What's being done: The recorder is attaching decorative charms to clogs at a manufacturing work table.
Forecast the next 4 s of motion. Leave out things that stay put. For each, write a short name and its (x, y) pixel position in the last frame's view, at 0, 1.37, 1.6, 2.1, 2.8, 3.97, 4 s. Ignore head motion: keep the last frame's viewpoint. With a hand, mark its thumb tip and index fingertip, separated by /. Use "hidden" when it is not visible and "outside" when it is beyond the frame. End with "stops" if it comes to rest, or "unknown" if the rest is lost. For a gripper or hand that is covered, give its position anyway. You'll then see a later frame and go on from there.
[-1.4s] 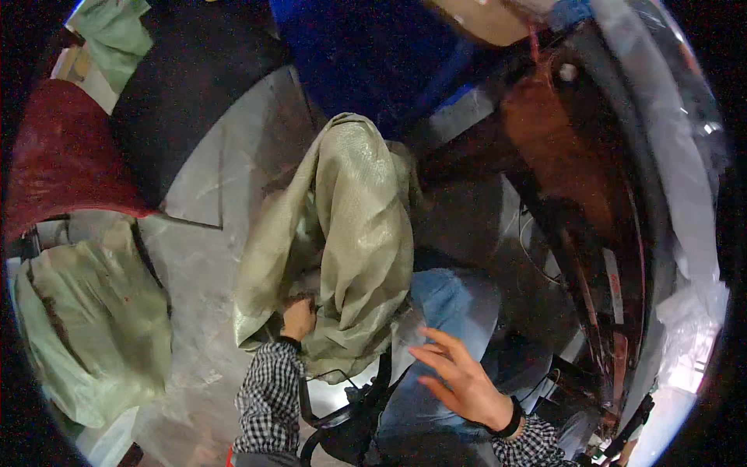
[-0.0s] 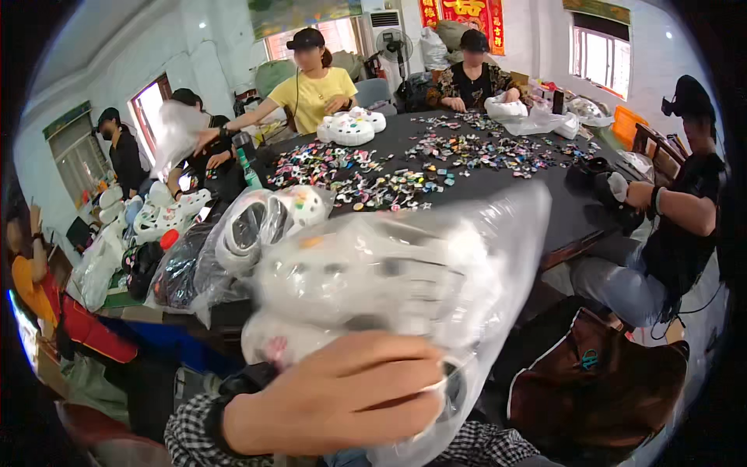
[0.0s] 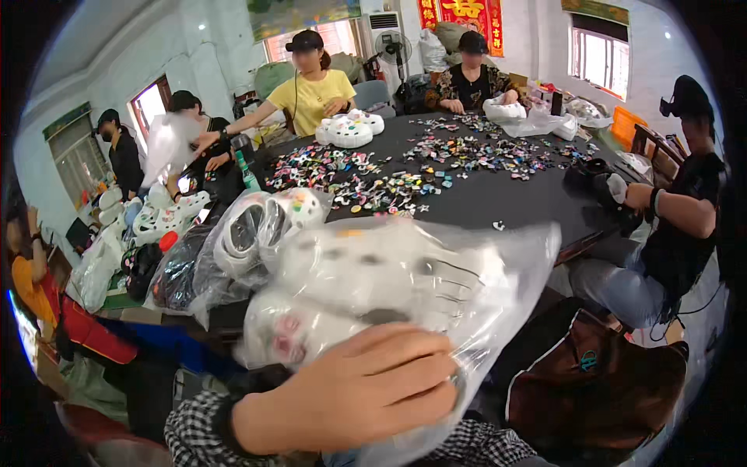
white clog with planet and round red charms: (333, 339) (332, 242) (329, 230) (332, 217) (335, 212) (349, 203) (351, 204)
white clog with pink and orange charms: (385, 271) (377, 210) (376, 200) (386, 185) (385, 181) stops
clear plastic shoe bag: (403, 315) (349, 201) (351, 187) (361, 163) (361, 158) (374, 161) (374, 163)
small star charm: (498, 225) (412, 175) (372, 132) hidden hidden hidden hidden
left hand: (422, 408)/(445, 392) (317, 223)/(322, 217) (320, 203)/(329, 193) (328, 181)/(341, 173) (346, 175)/(354, 166) (333, 191)/(326, 205) (329, 194)/(325, 209)
right hand: (314, 384)/(302, 370) (453, 202)/(459, 200) (419, 175)/(421, 177) (380, 174)/(376, 183) (352, 162)/(342, 167) (389, 130)/(394, 136) (389, 132)/(396, 137)

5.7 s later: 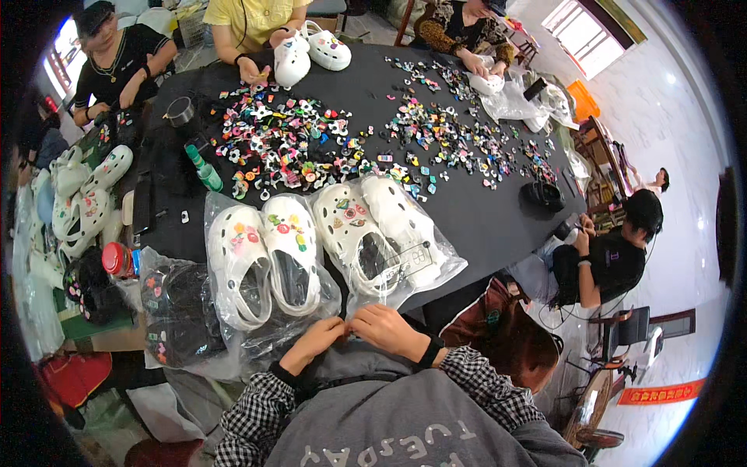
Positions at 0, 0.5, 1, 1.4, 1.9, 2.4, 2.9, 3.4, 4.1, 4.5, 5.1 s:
white clog with planet and round red charms: (356, 236) (356, 236) (356, 236) (356, 236) (356, 236) (356, 236) (356, 236) (380, 261) (380, 259) (411, 288) (388, 316)
white clog with pink and orange charms: (403, 228) (403, 228) (403, 228) (403, 228) (403, 228) (403, 228) (403, 228) (422, 225) (420, 228) (440, 228) (403, 237)
clear plastic shoe bag: (388, 243) (399, 245) (398, 250) (397, 251) (403, 249) (405, 250) (423, 249) (423, 250) (419, 249) (440, 263) (363, 259)
left hand: (345, 325)/(346, 333) (350, 328)/(351, 336) (336, 326)/(334, 336) (392, 309)/(382, 301) (398, 316)/(399, 302) (404, 294)/(400, 288) (459, 302)/(455, 292) (367, 269)/(365, 237) (361, 261)/(360, 237) (348, 233)/(346, 231) (239, 255)/(253, 267)
right hand: (360, 332)/(360, 327) (378, 333)/(371, 327) (478, 275)/(478, 271) (476, 279)/(480, 273) (476, 281)/(480, 274) (471, 289)/(474, 279) (461, 260)/(464, 234) (447, 262)/(448, 237) (433, 278)/(431, 270) (485, 288)/(486, 281) (475, 288)/(473, 283)

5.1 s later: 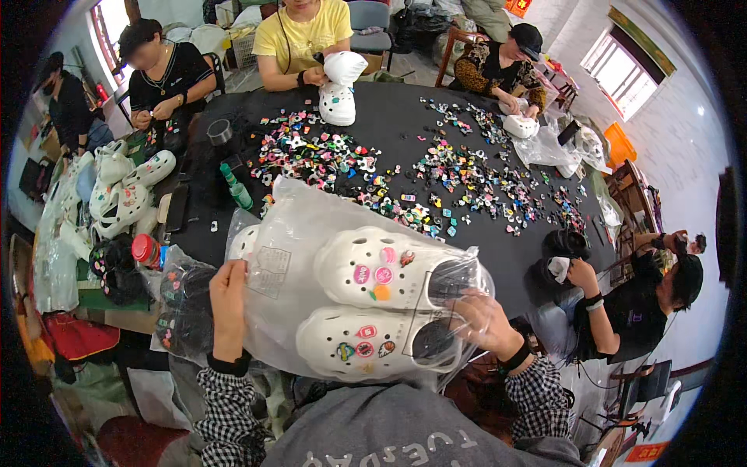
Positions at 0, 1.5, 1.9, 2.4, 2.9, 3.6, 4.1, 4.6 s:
white clog with planet and round red charms: (373, 344) (382, 337) (364, 306) (343, 305) (356, 296) (359, 286) (358, 289) (358, 302)
white clog with pink and orange charms: (397, 271) (408, 306) (408, 293) (390, 310) (418, 305) (412, 297) (424, 292) (441, 299)
clear plastic shoe bag: (338, 280) (100, 269) (119, 257) stops
left hand: (240, 261)/(251, 274) (52, 276)/(49, 269) (91, 243)/(91, 231) (268, 309)/(278, 298) (366, 341)/(364, 337) (393, 335)/(395, 308) (399, 331)/(401, 313) (423, 341)/(419, 323)
right hand: (457, 328)/(453, 321) (447, 342)/(450, 334) (425, 339)/(425, 335) (369, 343)/(371, 333) (419, 333)/(424, 311) (407, 324)/(435, 296) (434, 317)/(439, 292) (452, 254)/(449, 247)

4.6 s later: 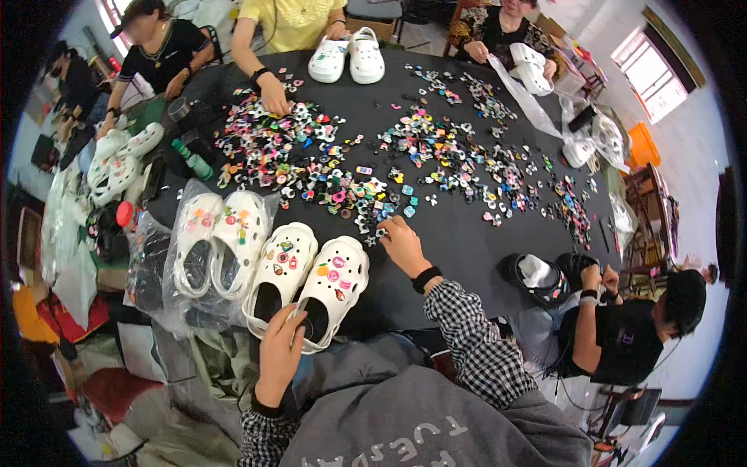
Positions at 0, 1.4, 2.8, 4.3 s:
small dark and white charm: (381, 231) (357, 268) (338, 264) (337, 272)
left hand: (302, 331)/(301, 310) (331, 292)/(337, 285) stops
right hand: (384, 238)/(382, 230) (363, 267)/(363, 267) (341, 270)/(343, 264) (342, 274)/(340, 266)

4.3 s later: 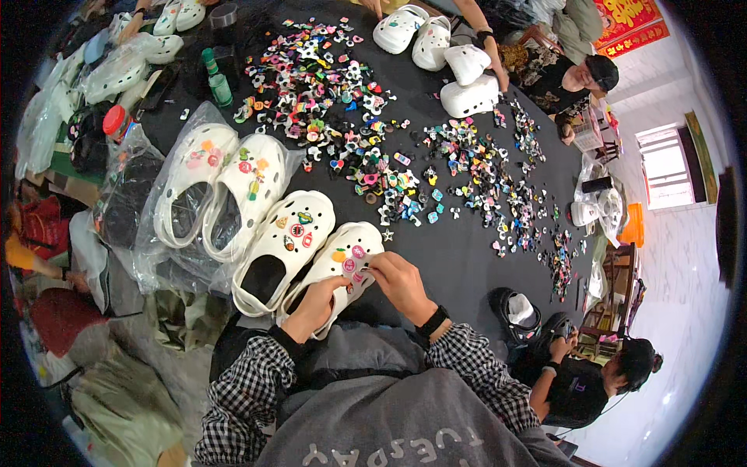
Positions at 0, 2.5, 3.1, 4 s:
small green and white charm: hidden hidden (425, 218) (401, 261)
right hand: (372, 271)/(373, 263) (397, 251)/(403, 231) (424, 223)/(430, 215) (402, 265)/(406, 257)

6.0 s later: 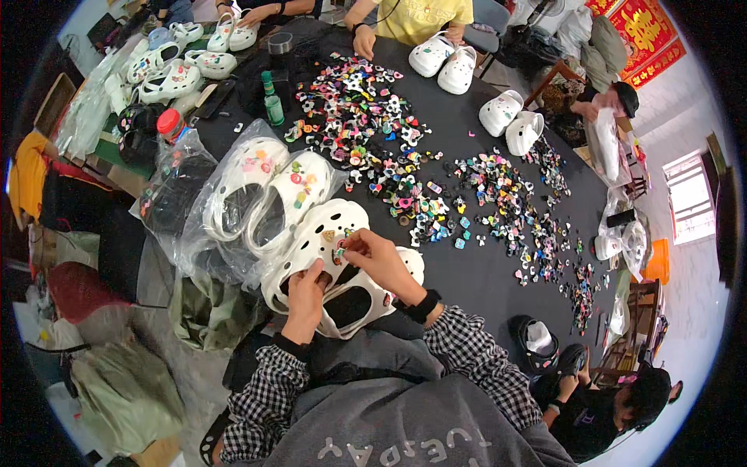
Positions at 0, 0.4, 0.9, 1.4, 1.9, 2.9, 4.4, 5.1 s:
white clog with planet and round red charms: (315, 251) (311, 253) (304, 255) (306, 255) (308, 256) (320, 251) (336, 245) (334, 250)
small green and white charm: (340, 253) (321, 250) hidden hidden hidden hidden hidden hidden
small pale charm: hidden hidden hidden hidden hidden hidden (439, 219) (412, 262)
left hand: (318, 261)/(317, 253) (315, 263)/(311, 253) (315, 263)/(316, 255) (316, 264)/(317, 255) (315, 264)/(316, 258) (339, 273)/(338, 268) (329, 286)/(324, 264) (360, 294)/(366, 286)
right hand: (347, 254)/(352, 247) (327, 250)/(327, 243) (323, 250)/(324, 242) (326, 253)/(305, 209) (323, 251)/(308, 206) (341, 230)/(334, 197) (438, 224)/(441, 221) (419, 268)/(415, 264)

